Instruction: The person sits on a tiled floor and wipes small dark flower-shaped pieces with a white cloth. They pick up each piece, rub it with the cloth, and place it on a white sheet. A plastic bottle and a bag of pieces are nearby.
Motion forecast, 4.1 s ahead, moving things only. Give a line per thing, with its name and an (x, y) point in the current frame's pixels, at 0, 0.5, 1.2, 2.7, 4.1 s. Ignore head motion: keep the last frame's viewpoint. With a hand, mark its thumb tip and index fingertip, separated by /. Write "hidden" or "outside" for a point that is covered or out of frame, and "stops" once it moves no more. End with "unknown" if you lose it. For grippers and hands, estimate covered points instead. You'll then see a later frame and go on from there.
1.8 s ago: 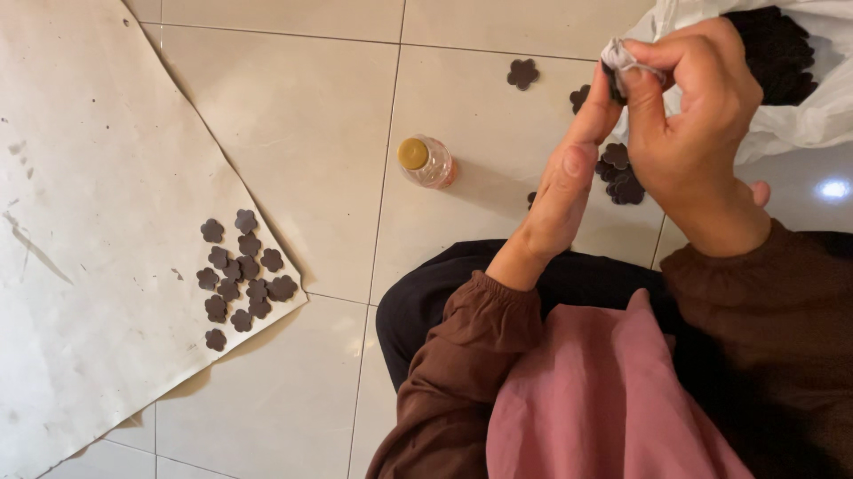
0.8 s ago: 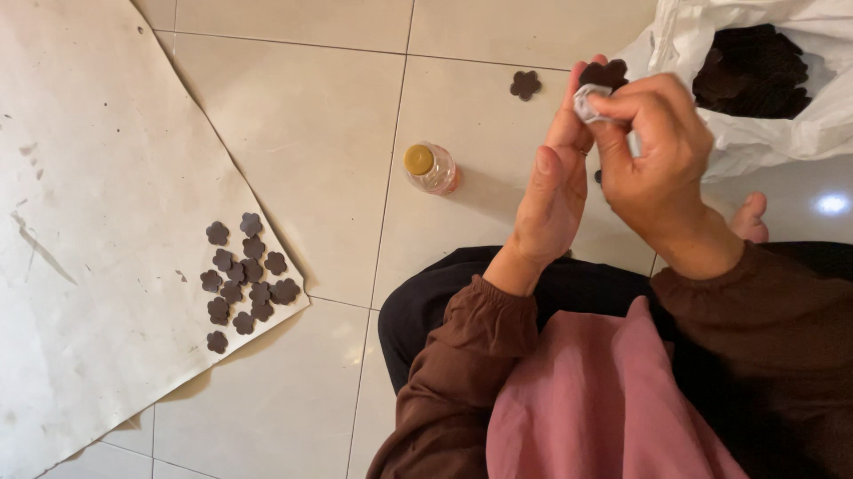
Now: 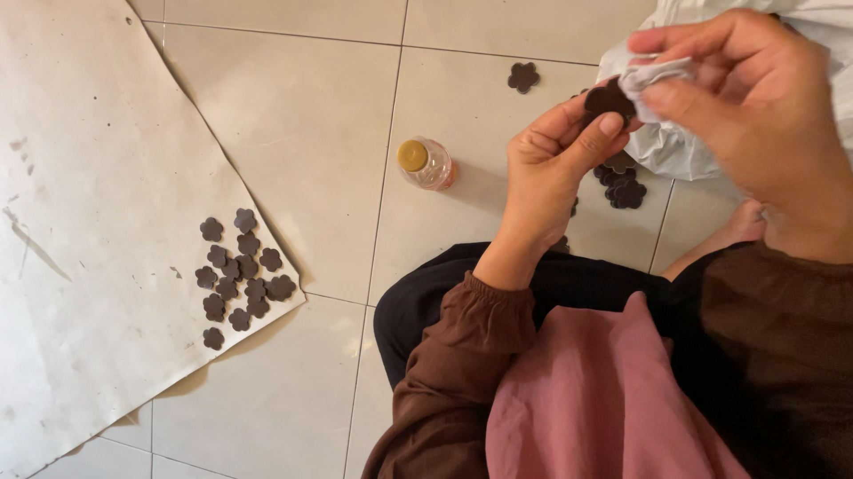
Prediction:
white cloth: (653, 80) (653, 69) (627, 105) (662, 91) (681, 41)
dark flower-shaped piece: (609, 104) (627, 120) hidden (615, 110) (604, 110)
left hand: (612, 122)/(616, 93) (616, 138)/(627, 114) (610, 141)/(623, 116) (611, 125)/(618, 94) (581, 111)/(606, 92)
right hand: (663, 82)/(664, 60) (636, 72)/(633, 71) (610, 119)/(595, 106) (661, 91)/(625, 71) (679, 47)/(656, 42)

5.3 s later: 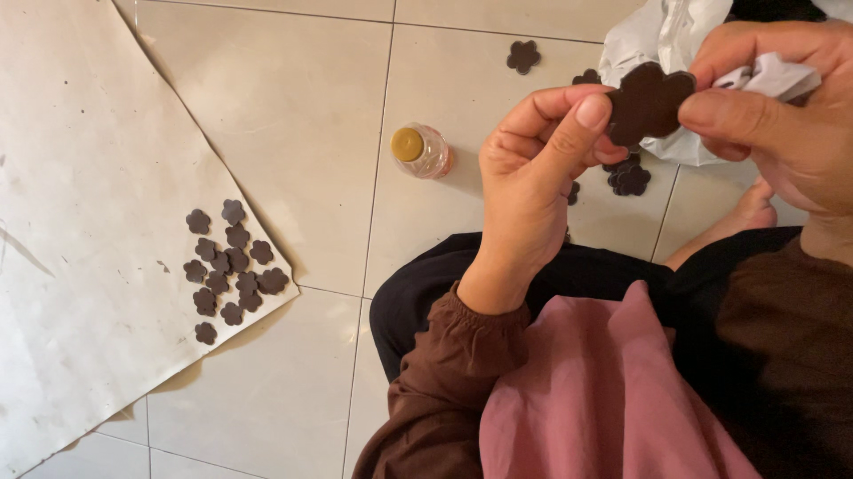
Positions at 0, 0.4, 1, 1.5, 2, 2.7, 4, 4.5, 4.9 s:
white cloth: (770, 77) (788, 80) (789, 78) (788, 80) (752, 100) (750, 130) (708, 93) (688, 77) (668, 104)
dark flower-shaped piece: (649, 104) (662, 110) (666, 112) (658, 111) (639, 117) (654, 161) (638, 121) (631, 123) (630, 129)
left hand: (592, 108)/(604, 107) (594, 115)/(611, 111) (596, 126)/(608, 130) (625, 139)/(616, 109) (637, 139)/(633, 116) (670, 160)/(665, 135) (622, 134)/(632, 107) (620, 132)/(624, 106) (636, 143)/(643, 98)
right hand: (693, 102)/(684, 96) (710, 108)/(691, 105) (718, 104)/(695, 100) (712, 106)/(694, 101) (760, 84)/(709, 41) (703, 124)/(712, 120) (699, 89)/(673, 65) (666, 85)/(658, 76) (647, 113)/(629, 72)

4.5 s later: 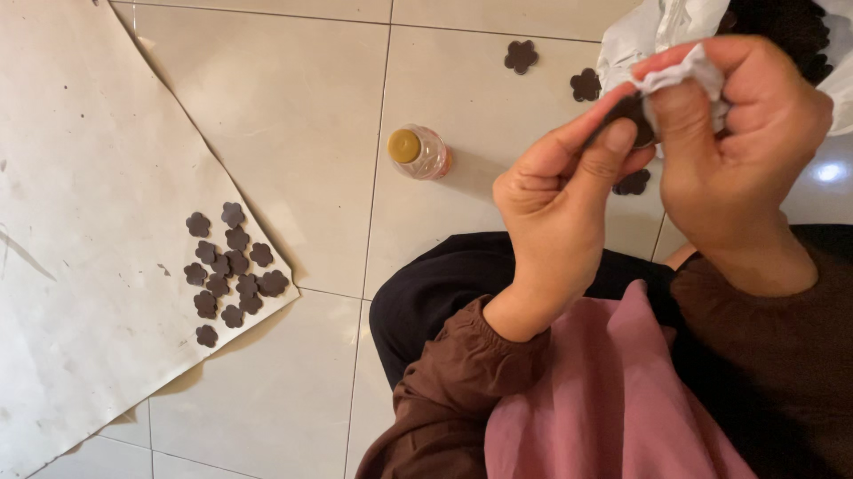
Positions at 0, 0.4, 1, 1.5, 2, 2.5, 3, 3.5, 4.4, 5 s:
white cloth: (685, 76) (665, 104) (664, 98) (730, 26) (735, 59) (765, 74) (734, 53) (571, 100) (613, 75) (622, 71)
dark flower-shaped piece: (629, 122) (628, 129) (626, 138) (671, 115) (630, 68) (654, 98) (635, 97) (580, 40) (602, 56) (614, 63)
left hand: (618, 132)/(622, 106) (634, 143)/(641, 97) (641, 149)/(639, 115) (646, 152)/(651, 110) (616, 115)/(623, 56) (633, 122)/(607, 102) (625, 122)/(633, 87) (604, 171)/(587, 59) (569, 144)/(577, 54) (572, 147)/(588, 54)
right hand: (663, 85)/(656, 76) (645, 113)/(627, 71) (634, 95)/(623, 100) outside/(714, 25) (745, 65)/(712, 77) (693, 92)/(696, 93) (761, 44)/(713, 38) (605, 130)/(594, 41) (626, 148)/(611, 47) (593, 119)/(614, 1)

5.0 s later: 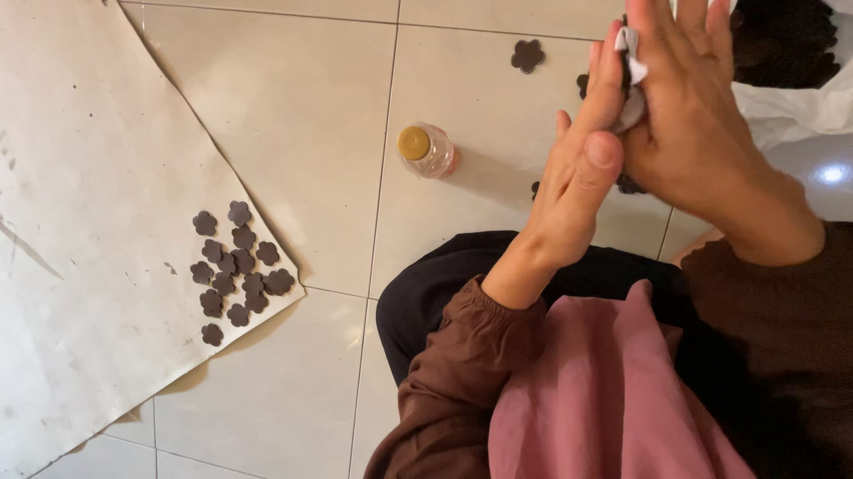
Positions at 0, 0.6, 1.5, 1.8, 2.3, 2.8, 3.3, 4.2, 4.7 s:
white cloth: (630, 69) (563, 110) (692, 48) (620, 88) (672, 13) (600, 91) (613, 100) (584, 98) (597, 104)
dark flower-shaped piece: (624, 60) (572, 29) (625, 81) (629, 88) (636, 99) hidden hidden hidden hidden
left hand: (582, 144)/(596, 52) (499, 124)/(545, 30) (607, 112)/(583, 30) (615, 121)/(583, 41) (617, 122)/(558, 34) (598, 132)/(537, 45) (600, 137)/(541, 28) (581, 134)/(533, 40) (590, 133)/(541, 25)
right hand: (601, 117)/outside (572, 167)/(584, 73) (745, 50)/(723, 18) (622, 100)/(648, 78) (683, 5)/(682, 3) (603, 87)/(635, 79) (611, 117)/(625, 95) (581, 102)/(615, 92) (578, 109)/(607, 95)

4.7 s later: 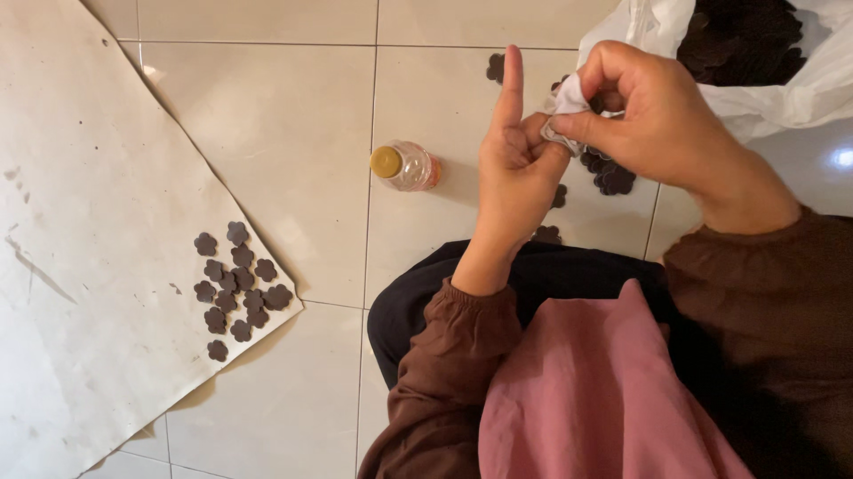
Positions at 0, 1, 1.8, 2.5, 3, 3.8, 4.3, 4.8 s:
white cloth: (565, 112) (554, 74) hidden hidden hidden (646, 135) (564, 170) (562, 170)
dark flower-shaped piece: hidden (527, 100) (314, 240) (193, 320) (199, 330) stops
left hand: (562, 140)/(506, 40) (533, 119)/(473, 76) (554, 107)/(532, 74) (197, 306)/(189, 314) (216, 315)/(202, 315) (440, 247)/(441, 241) (534, 162)/(515, 145) (534, 166)/(516, 144)
right hand: (547, 118)/(573, 102) (545, 81)/(573, 78) (582, 275)/(563, 273) (512, 442)/(515, 414) (485, 445)/(488, 414) (640, 145)/(646, 121) (572, 160)/(564, 154) (564, 172)/(554, 161)

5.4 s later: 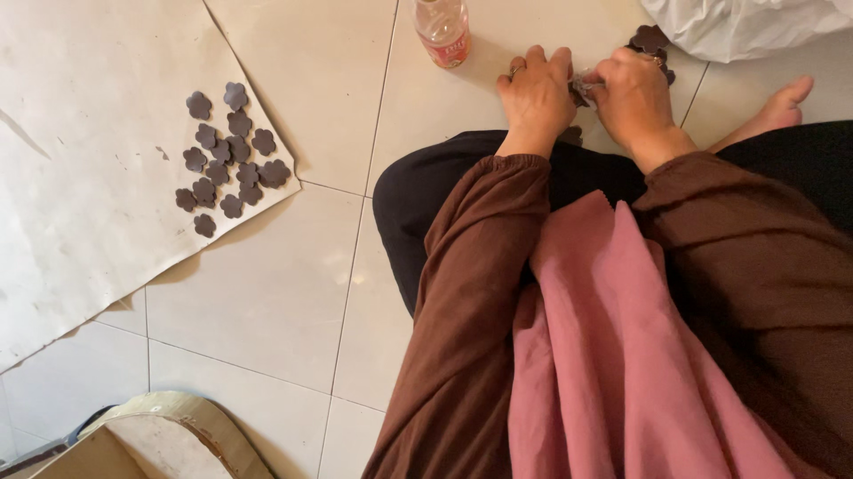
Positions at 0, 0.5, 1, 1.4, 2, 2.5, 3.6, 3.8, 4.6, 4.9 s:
white cloth: (584, 88) (582, 79) (580, 86) (580, 80) (592, 51) (639, 40) (637, 33) outside (625, 10) hidden
dark flower-shaped piece: (577, 94) (577, 94) (577, 94) (577, 94) (577, 94) (577, 94) (572, 92) (566, 80) (569, 43) (570, 29)
dark flower-shaped piece: hidden hidden hidden hidden hidden hidden hidden outside (587, 13) outside
left hand: (561, 88)/(565, 67) (561, 80)/(566, 50) (562, 85)/(565, 57) (566, 81)/(562, 55) (556, 82)/(554, 63) (576, 90)/(574, 75) (568, 88)/(567, 77) (564, 78)/(565, 61) (582, 6)/outside outside
right hand: (588, 85)/(588, 79) (585, 72)/(584, 71) (585, 77)/(584, 74) (579, 69)/(584, 67) (585, 38)/(597, 35) (638, 44)/(647, 24) (644, 45)/(647, 35) (663, 0)/outside (598, 25)/(617, 22) (534, 118)/(544, 87)

